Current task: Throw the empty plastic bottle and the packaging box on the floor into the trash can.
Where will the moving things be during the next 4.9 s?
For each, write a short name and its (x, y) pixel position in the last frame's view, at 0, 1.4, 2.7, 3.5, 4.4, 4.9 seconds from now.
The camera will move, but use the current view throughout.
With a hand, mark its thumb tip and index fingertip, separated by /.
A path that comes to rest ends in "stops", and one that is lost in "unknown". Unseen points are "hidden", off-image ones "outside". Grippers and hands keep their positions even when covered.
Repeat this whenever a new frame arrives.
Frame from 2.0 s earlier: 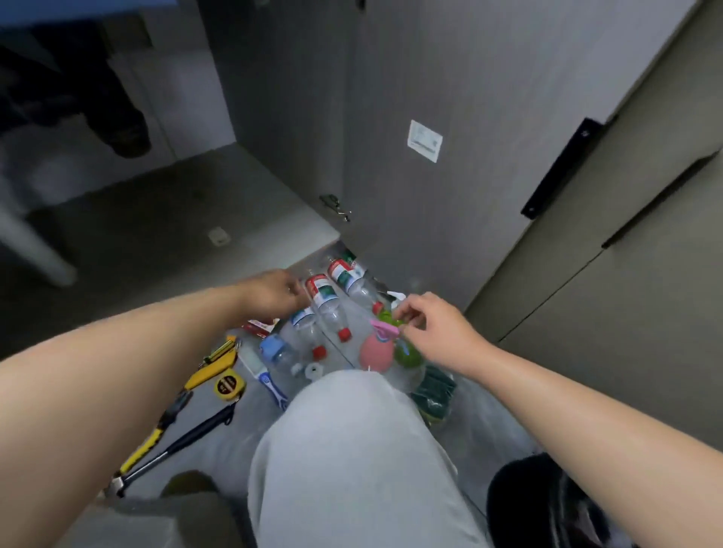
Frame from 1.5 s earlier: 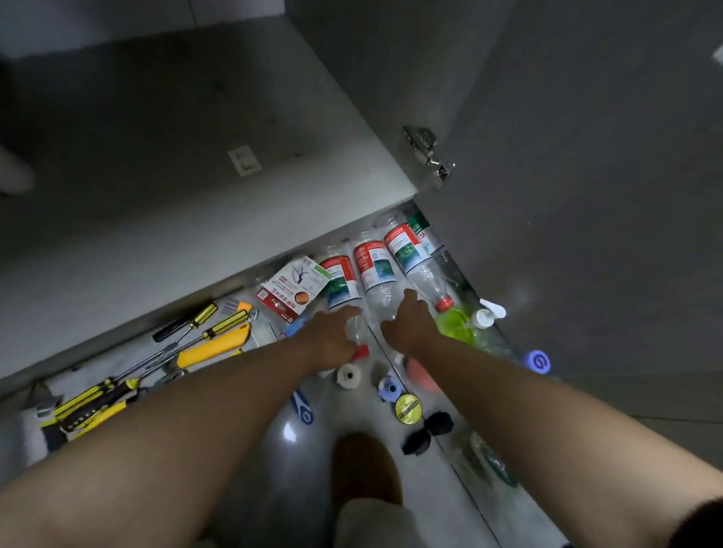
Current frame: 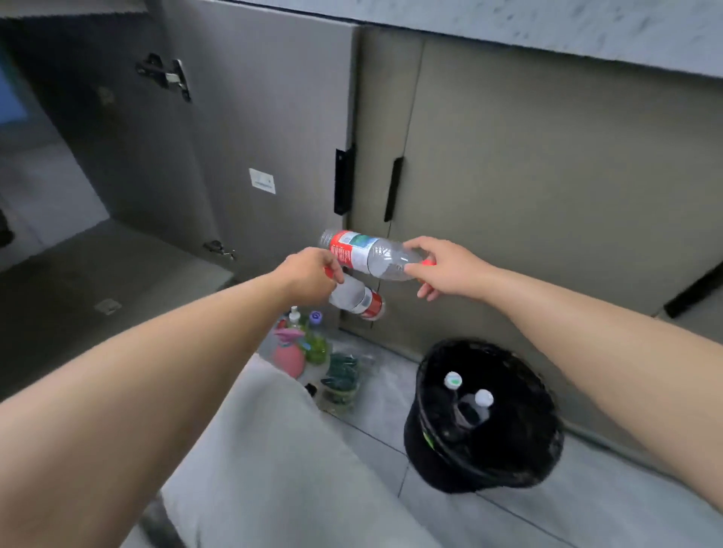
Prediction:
red-capped empty water bottle: (356, 297) (449, 372) hidden hidden hidden (476, 454)
red-capped empty water bottle: (373, 254) (498, 430) stops
red-capped empty water bottle: (251, 309) (251, 309) (251, 309) (238, 317) (250, 272) (467, 302)
blue-label empty bottle with white cap: (198, 399) (198, 399) (198, 399) (196, 388) (216, 322) (381, 299)
left hand: (329, 280)/(342, 284) (460, 344)/(455, 331) (182, 338)/(184, 340) (223, 382)/(210, 373) (210, 331)/(225, 310) (379, 289)/(371, 283)
right hand: (410, 266)/(404, 250) (510, 397)/(501, 379) (299, 320)/(291, 321) (246, 344)/(263, 318) (272, 268)/(274, 253) (487, 260)/(483, 257)

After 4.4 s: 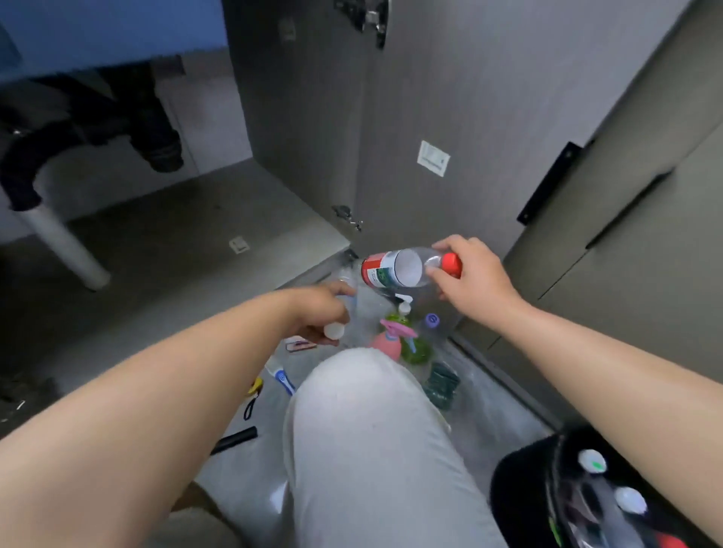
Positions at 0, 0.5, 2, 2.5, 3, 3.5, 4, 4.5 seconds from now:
red-capped empty water bottle: (404, 269) outside outside stops
blue-label empty bottle with white cap: (341, 303) (585, 366) (695, 486) (590, 482) (579, 495) stops
green-label empty water bottle: (368, 275) (368, 275) (368, 275) (368, 275) (368, 275) (368, 275) (356, 270) (335, 291)
red and white packaging box: (300, 343) (300, 343) (300, 343) (300, 343) (300, 343) (300, 343) (300, 343) (301, 328)
left hand: (342, 317)/(357, 296) (576, 347)/(558, 331) (630, 375)/(616, 377) (572, 371)/(578, 382) (499, 327)/(490, 329) (312, 319)/(313, 323) (305, 349)/(306, 321) (296, 329)/(297, 321)
right hand: (426, 269)/(431, 251) outside (662, 443)/(703, 424) (591, 472)/(598, 464) (587, 407)/(581, 396) (376, 313)/(370, 303) (352, 300)/(365, 274) (341, 311)/(352, 282)

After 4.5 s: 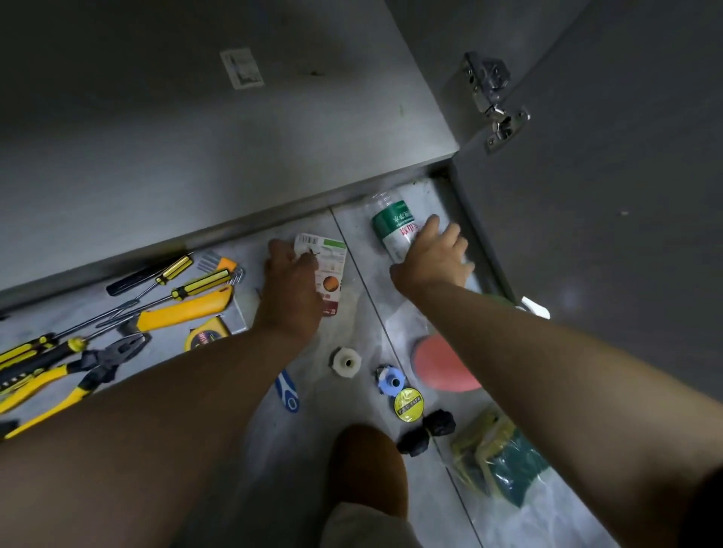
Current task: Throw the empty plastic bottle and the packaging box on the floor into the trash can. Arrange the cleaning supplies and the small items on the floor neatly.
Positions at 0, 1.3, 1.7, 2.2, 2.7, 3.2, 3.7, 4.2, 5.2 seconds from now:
green-label empty water bottle: (401, 234) hidden outside outside outside outside outside hidden hidden
red and white packaging box: (322, 271) hidden hidden hidden hidden outside hidden hidden hidden
pink spray bottle: (444, 364) (444, 364) (444, 364) (444, 364) (444, 364) (444, 364) (444, 364) (444, 364) (414, 319)

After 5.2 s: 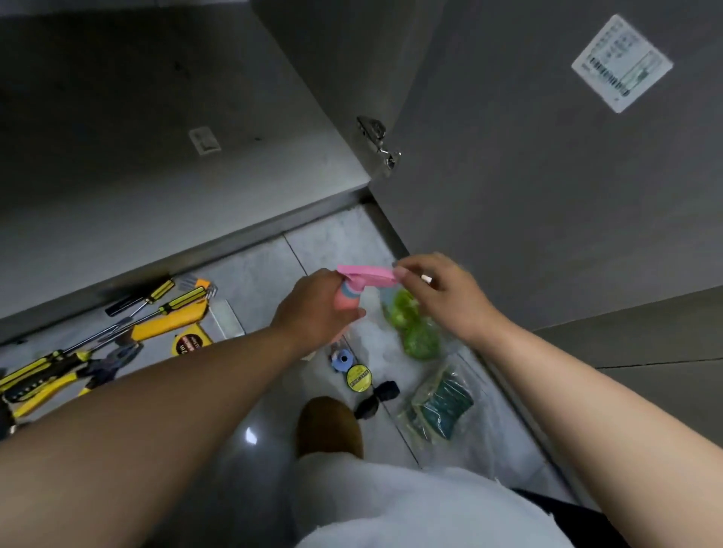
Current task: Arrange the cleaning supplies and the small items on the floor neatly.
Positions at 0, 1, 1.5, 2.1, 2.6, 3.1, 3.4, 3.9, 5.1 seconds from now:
pink spray bottle: (346, 301) (295, 276) (311, 271) (367, 236) (373, 242) stops
green soap pump bottle: (402, 305) (347, 214) stops
blue-capped bottle of green liquid: (424, 337) (424, 337) (424, 337) (424, 337) (424, 337) (432, 338) (412, 302) (401, 277) (401, 277)
bagged green and yellow sponges: (441, 406) (441, 406) (441, 406) (441, 406) (441, 406) (441, 406) (441, 406) (441, 406) (357, 312)
left hand: (367, 309)/(359, 287) (303, 269)/(296, 257) (321, 257)/(310, 248) (289, 282)/(298, 277) (307, 335)/(317, 306) (319, 359)/(332, 323) (310, 375)/(325, 342) (315, 365)/(328, 338) (377, 319)/(345, 290)
right hand: (397, 273)/(392, 271) (361, 192)/(352, 169) (305, 299)/(321, 261) (351, 241)/(378, 232) (349, 280)/(367, 274) (456, 337)/(454, 319) (437, 284)/(433, 276) (430, 331)/(443, 326) (383, 317)/(356, 311)

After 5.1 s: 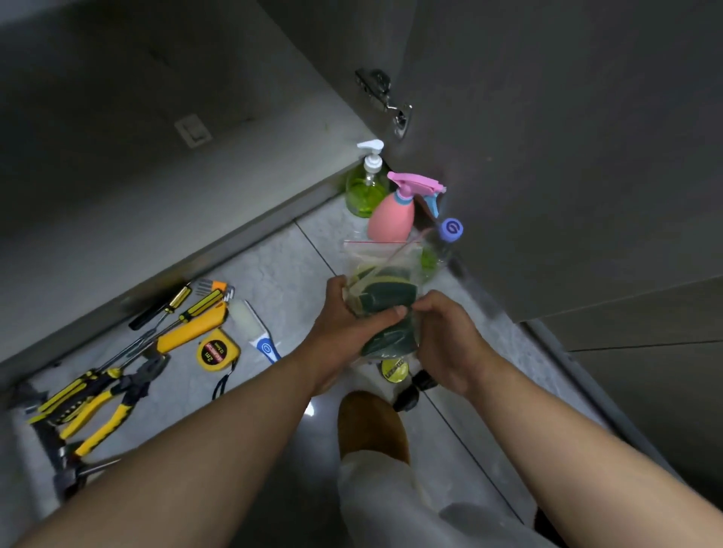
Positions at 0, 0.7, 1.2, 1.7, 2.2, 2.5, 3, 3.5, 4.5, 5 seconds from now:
bagged green and yellow sponges: (383, 301) (364, 320) (342, 307) (347, 311) (338, 311) (346, 304) (340, 295) (319, 291) (337, 218) (348, 217)
left hand: (404, 309)/(366, 278) (358, 294)/(345, 267) (344, 303)/(315, 280) (325, 306)/(334, 296) (297, 283)/(337, 289) (316, 292)/(335, 296) (312, 274)/(320, 279) (326, 276)/(336, 275) (347, 200)/(346, 227) (335, 227)/(339, 211)
right hand: (412, 305)/(381, 300) (390, 268)/(361, 288) (351, 310)/(356, 307) (356, 296)/(356, 287) (355, 298)/(345, 285) (376, 292)/(356, 279) (352, 282)/(342, 269) (310, 313)/(310, 273) (355, 240)/(351, 252) (382, 271)/(375, 273)

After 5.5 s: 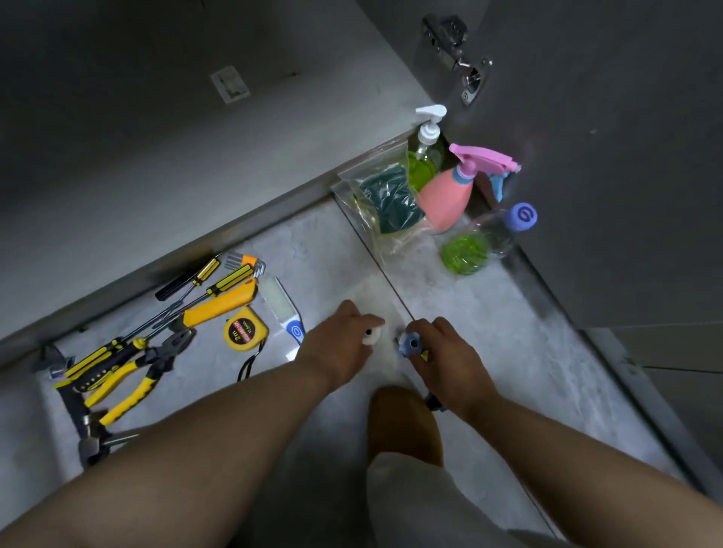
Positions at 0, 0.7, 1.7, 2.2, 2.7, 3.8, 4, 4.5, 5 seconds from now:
small white round fitting: (371, 334) (287, 241) (289, 240) (289, 240) (289, 240) (289, 240) (289, 240) (288, 240) (321, 214)
small blue round fitting: (410, 343) (311, 284) (312, 280) (312, 280) (312, 280) (309, 280) (307, 282) (304, 256) (325, 242)
small round yellow-lidded tin: (425, 356) (425, 356) (432, 370) (379, 322) (401, 310) (414, 278) (417, 272) hidden hidden
small black plastic fitting: (434, 402) (434, 402) (462, 357) (416, 268) (413, 253) (413, 253) (413, 253) (413, 253) hidden
left hand: (374, 344)/(380, 318) (285, 243)/(282, 236) (418, 377)/(444, 350) (391, 331)/(373, 312) (400, 327)/(389, 293) (198, 359)/(207, 345) (226, 358)/(237, 330) (242, 350)/(240, 328) (247, 349)/(243, 332)
right hand: (409, 354)/(407, 336) (314, 283)/(313, 279) (458, 356)/(480, 346) (414, 263)/(419, 274) (400, 311)/(400, 306) (308, 297)/(304, 265) (303, 285)/(305, 274) (299, 261)/(276, 225) (337, 246)/(319, 222)

